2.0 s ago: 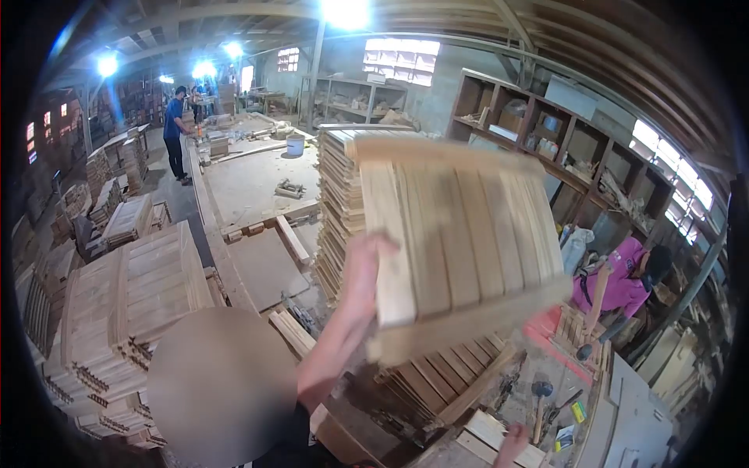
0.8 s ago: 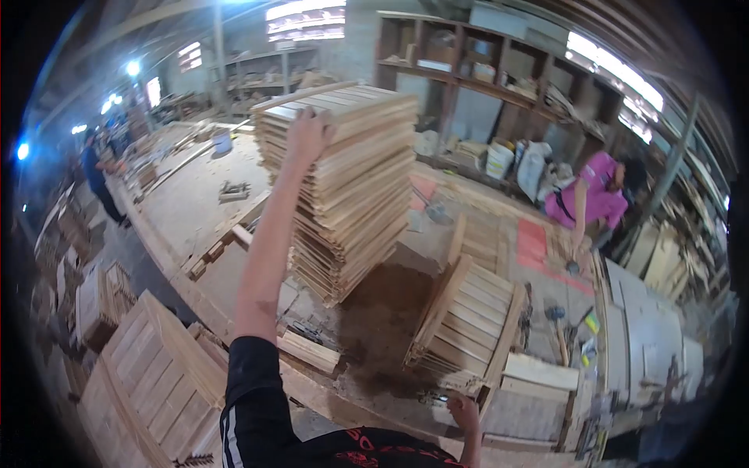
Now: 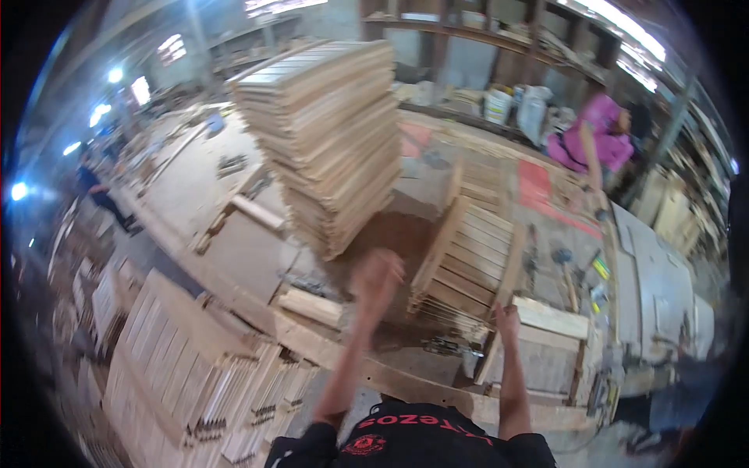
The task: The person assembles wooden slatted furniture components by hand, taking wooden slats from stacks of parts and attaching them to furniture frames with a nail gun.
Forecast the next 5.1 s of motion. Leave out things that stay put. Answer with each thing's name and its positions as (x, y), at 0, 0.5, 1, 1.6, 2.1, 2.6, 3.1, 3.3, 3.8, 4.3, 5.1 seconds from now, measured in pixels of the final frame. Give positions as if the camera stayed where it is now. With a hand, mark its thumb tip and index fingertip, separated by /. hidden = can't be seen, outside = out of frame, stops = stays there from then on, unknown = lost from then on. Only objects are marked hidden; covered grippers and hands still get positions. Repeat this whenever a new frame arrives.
slatted wooden panel: (470, 260) (486, 283) (520, 346) (536, 365) stops
red-handled toggle clamp: (447, 346) (447, 346) (447, 346) (447, 346) (447, 346) (447, 346) (417, 351) (426, 346) (468, 339) stops
left hand: (394, 264)/(397, 267) (492, 344)/(498, 337) (520, 387)/(501, 382) (512, 376)/(500, 375) (497, 372)/(491, 369) (495, 372)/(490, 369) (381, 322)/(375, 324) (374, 311)/(387, 311) (487, 353)/(479, 355) (475, 350)/(471, 356) (467, 350)/(462, 351)
right hand: (495, 304)/(504, 308) (526, 326)/(525, 320) (570, 392)/(577, 378) (550, 393)/(555, 389) stops

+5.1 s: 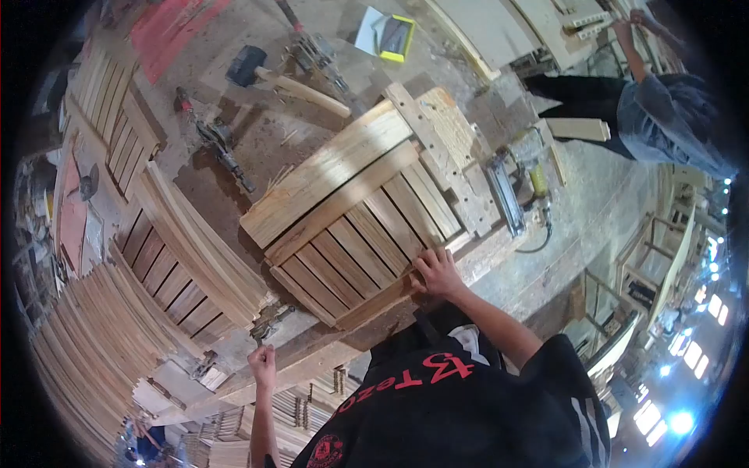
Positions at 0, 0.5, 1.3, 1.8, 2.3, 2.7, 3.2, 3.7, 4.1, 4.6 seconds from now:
red-handled toggle clamp: (314, 53) (314, 53) (314, 53) (314, 53) (314, 53) (314, 53) (314, 53) (314, 53) (317, 60) (331, 92)
left hand: (271, 349)/(268, 363) (281, 327)/(279, 342) (266, 345)/(266, 361) (279, 330)/(277, 341) (257, 358)/(259, 370) (258, 347)/(260, 362) (260, 343)/(266, 355) (250, 342)/(258, 353) (244, 343)/(249, 353) (251, 346)/(256, 358)
right hand: (414, 279)/(419, 264) (416, 277)/(420, 263) (434, 269)/(437, 257) (435, 263)/(438, 255) (428, 265)/(429, 255) (425, 267)/(430, 260) (426, 267)/(429, 263) (385, 55)/(385, 53) (276, 5)/(293, 21) (264, 31)/(278, 45)

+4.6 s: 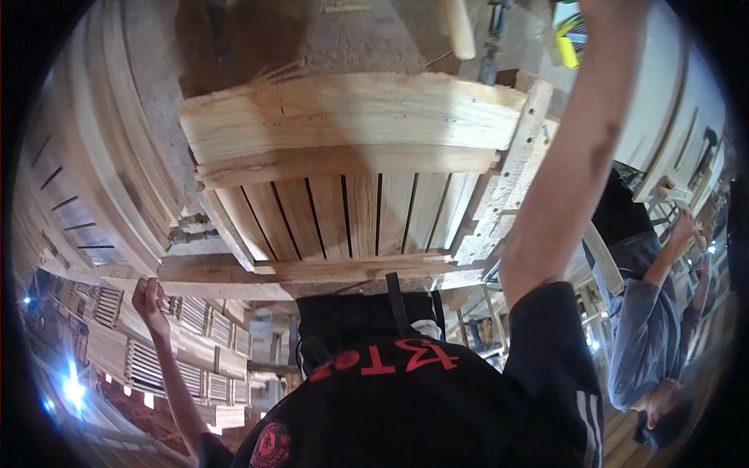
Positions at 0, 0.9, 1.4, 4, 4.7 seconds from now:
red-handled toggle clamp: (181, 236) (183, 238) (185, 237) hidden (159, 299)
red-handled toggle clamp: (496, 21) (498, 29) outside stops
left hand: (150, 280)/(153, 297) (170, 261)/(179, 276) (170, 267)/(176, 277) unknown

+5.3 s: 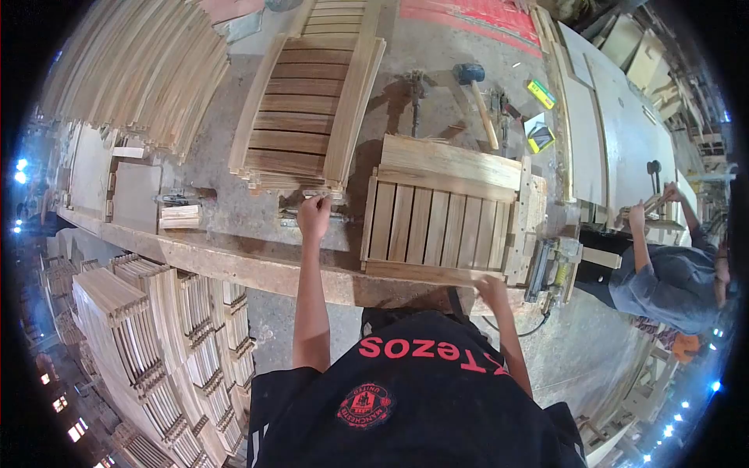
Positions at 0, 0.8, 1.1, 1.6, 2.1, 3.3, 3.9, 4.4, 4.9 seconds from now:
left hand: (329, 196)/(323, 206) (329, 193)/(325, 208) (326, 194)/(324, 209) (329, 193)/(325, 209) (328, 193)/(324, 209) (413, 134)/(406, 130) (424, 134)/(407, 117) (403, 167)/(398, 157) unknown
right hand: (476, 281)/(478, 282) (459, 275)/(456, 262) (416, 270)/(419, 265) (473, 280)/(472, 266) (405, 273)/(410, 259) (439, 132)/(444, 119) (410, 44)/(412, 50) (409, 39)/(412, 46) unknown

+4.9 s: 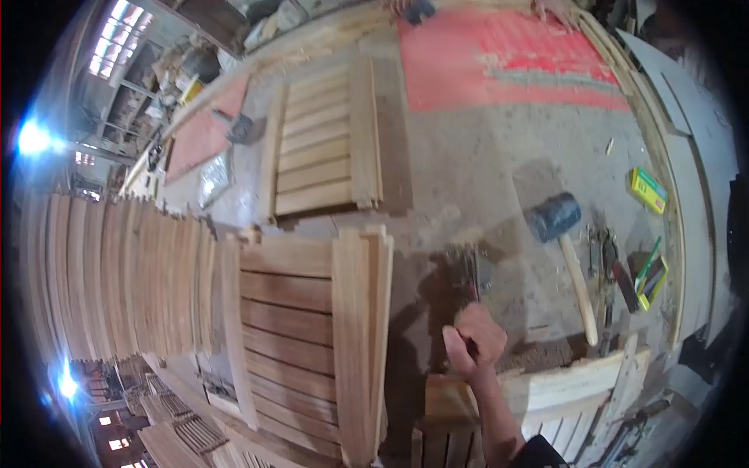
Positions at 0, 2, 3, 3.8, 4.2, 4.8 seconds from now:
red-handled toggle clamp: hidden (470, 281) (470, 298) stops
rubber mallet with wooden handle: (569, 252) (569, 252) (569, 252) (569, 252) (569, 252) (579, 240)

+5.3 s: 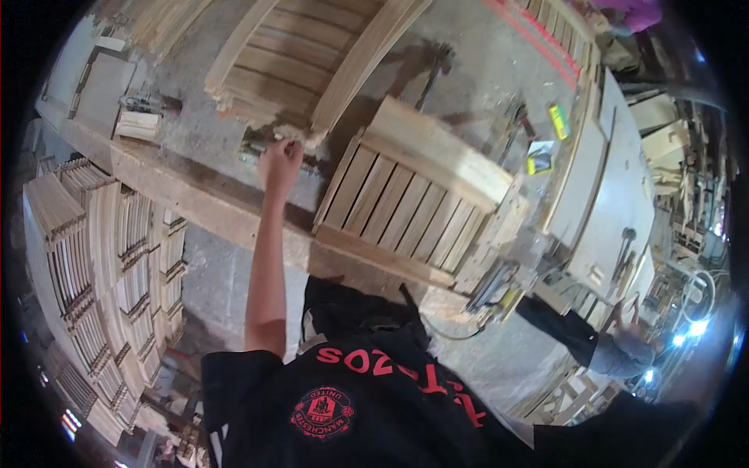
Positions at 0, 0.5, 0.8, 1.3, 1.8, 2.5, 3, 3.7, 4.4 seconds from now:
red-handled toggle clamp: (272, 154) (266, 158) (271, 157) (273, 154) (276, 151) (292, 143) (297, 143) (289, 153) (291, 151)
rubber mallet with wooden handle: (539, 127) (578, 200) (534, 183) (471, 164) (501, 115) stops
pneumatic nail gun: (499, 292) (499, 292) (499, 292) (499, 292) (499, 292) (499, 292) (499, 292) (501, 286) (504, 245)
right hand: (698, 165)/(696, 163) (561, 257)/(565, 254) (732, 223)/(732, 222) (460, 209)/(468, 210) (486, 141)/(486, 149) (532, 117)/(533, 125) (526, 120)/(525, 130) (508, 286)/(517, 281) (502, 233)/(499, 238)

